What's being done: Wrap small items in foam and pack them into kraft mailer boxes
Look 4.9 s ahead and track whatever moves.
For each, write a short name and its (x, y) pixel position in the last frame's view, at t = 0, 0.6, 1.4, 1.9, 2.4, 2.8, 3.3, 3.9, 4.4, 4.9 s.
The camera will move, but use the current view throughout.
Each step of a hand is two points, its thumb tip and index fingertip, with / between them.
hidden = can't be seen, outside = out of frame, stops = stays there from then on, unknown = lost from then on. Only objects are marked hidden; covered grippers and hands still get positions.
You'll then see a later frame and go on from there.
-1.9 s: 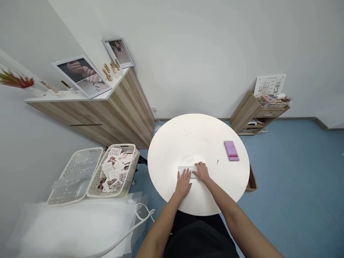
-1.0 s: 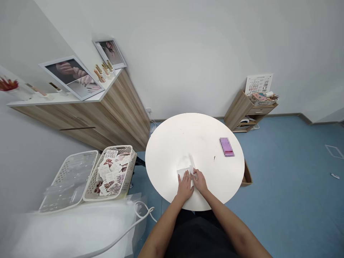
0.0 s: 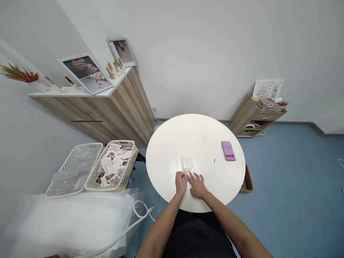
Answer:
white foam-wrapped packet: (187, 168) (188, 168) (188, 167) (190, 162) (188, 162) (189, 156) (192, 156) stops
left hand: (185, 175)/(185, 177) (189, 185)/(193, 175) (187, 178)/(192, 173) (186, 158)/(189, 156) (186, 169)/(189, 163) (186, 162)/(190, 158) (155, 194)/(156, 186) outside outside outside
right hand: (192, 190)/(186, 176) (199, 182)/(192, 173) (195, 171)/(189, 166) (195, 169)/(193, 161) (194, 169)/(189, 165) (194, 160)/(190, 158) (180, 165)/(178, 161) outside outside outside

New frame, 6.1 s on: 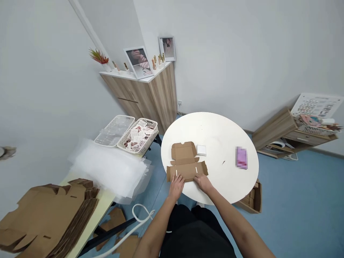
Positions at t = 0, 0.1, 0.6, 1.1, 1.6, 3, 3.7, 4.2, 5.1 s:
left hand: (183, 182)/(187, 179) (185, 181)/(189, 180) (186, 181)/(188, 183) (186, 180)/(189, 176) (187, 181)/(189, 162) (191, 182)/(189, 162) (189, 183)/(188, 164) (189, 184)/(189, 165) (190, 184)/(194, 165)
right hand: (198, 180)/(195, 182) (197, 180)/(194, 182) (197, 160)/(198, 157) (197, 160)/(196, 159) (197, 162)/(196, 161) (200, 175)/(199, 176) (198, 171)/(197, 168) (204, 167)/(202, 174) (193, 182)/(195, 167)

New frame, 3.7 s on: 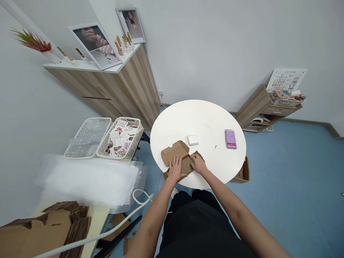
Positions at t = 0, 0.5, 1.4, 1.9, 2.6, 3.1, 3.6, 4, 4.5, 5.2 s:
left hand: (186, 174)/(182, 156) (187, 175)/(183, 158) (187, 176)/(189, 157) (169, 174)/(169, 174) (175, 172)/(177, 171) (173, 168)/(176, 167) (170, 172)/(172, 171) (180, 169)/(178, 170) (175, 168)/(176, 167) (186, 169)/(176, 155)
right hand: (193, 162)/(191, 159) (198, 157)/(197, 163) (190, 173)/(190, 158) (190, 178)/(187, 157) unknown

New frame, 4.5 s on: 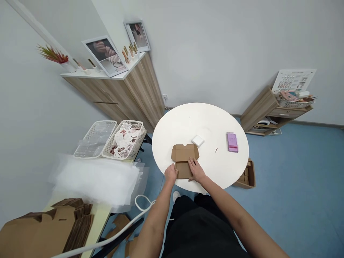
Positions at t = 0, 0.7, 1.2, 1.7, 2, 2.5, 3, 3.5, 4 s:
white foam-wrapped packet: (198, 140) (196, 139) (194, 140) (188, 153) (188, 163) (190, 166) stops
kraft mailer box: (185, 162) (182, 157) (181, 158) (183, 157) (185, 155) (186, 155) (187, 156) (188, 161) (188, 168)
left hand: (175, 170)/(176, 169) (186, 171)/(176, 157) (188, 171)/(176, 158) (188, 170)/(178, 155) (189, 169)/(181, 154) (176, 158)/(173, 152) (177, 148)/(174, 145) (178, 155)/(177, 150) (177, 169)/(178, 162)
right hand: (189, 181)/(187, 160) (197, 145)/(198, 141) (195, 144)/(199, 141) (192, 154)/(193, 150) (192, 163)/(189, 159) (200, 146)/(202, 148) (195, 143)/(195, 142) (198, 152)/(197, 151) (202, 166)/(196, 159)

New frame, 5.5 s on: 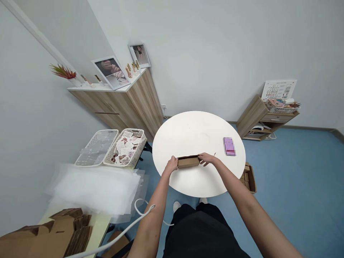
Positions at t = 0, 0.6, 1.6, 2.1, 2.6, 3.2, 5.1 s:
kraft mailer box: (188, 162) (187, 162) (222, 169) (295, 195) (263, 178) (240, 168) hidden
left hand: (179, 158)/(177, 161) (178, 165)/(178, 157) (210, 162)/(211, 164) (273, 182)/(273, 184) unknown
right hand: (197, 158)/(196, 160) (199, 164)/(194, 155) (238, 183)/(231, 174) (323, 214)/(318, 199) (279, 183)/(273, 177) (246, 170)/(243, 167) (203, 203)/(200, 203)

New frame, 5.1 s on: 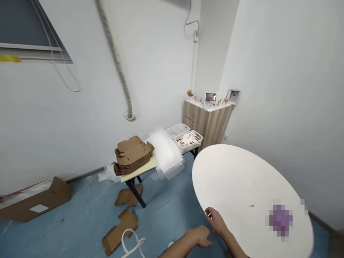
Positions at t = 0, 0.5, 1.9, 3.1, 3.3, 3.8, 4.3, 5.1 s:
clear plastic hinged case: hidden hidden (174, 119) (228, 157) (227, 159) (229, 170) (224, 172) (216, 165)
left hand: (212, 246)/(216, 232) (168, 169)/(170, 166) (176, 125)/(178, 126) (226, 163)/(227, 162) (226, 164)/(227, 165) (221, 164)/(224, 171) (215, 162)/(215, 161) (178, 149)/(182, 144)
right hand: (208, 215)/(205, 214) (186, 162)/(185, 162) (178, 127)/(179, 125) (225, 167)/(228, 162) (225, 169)/(227, 164) (236, 177)/(231, 179) (234, 179)/(235, 180) (185, 141)/(185, 141)

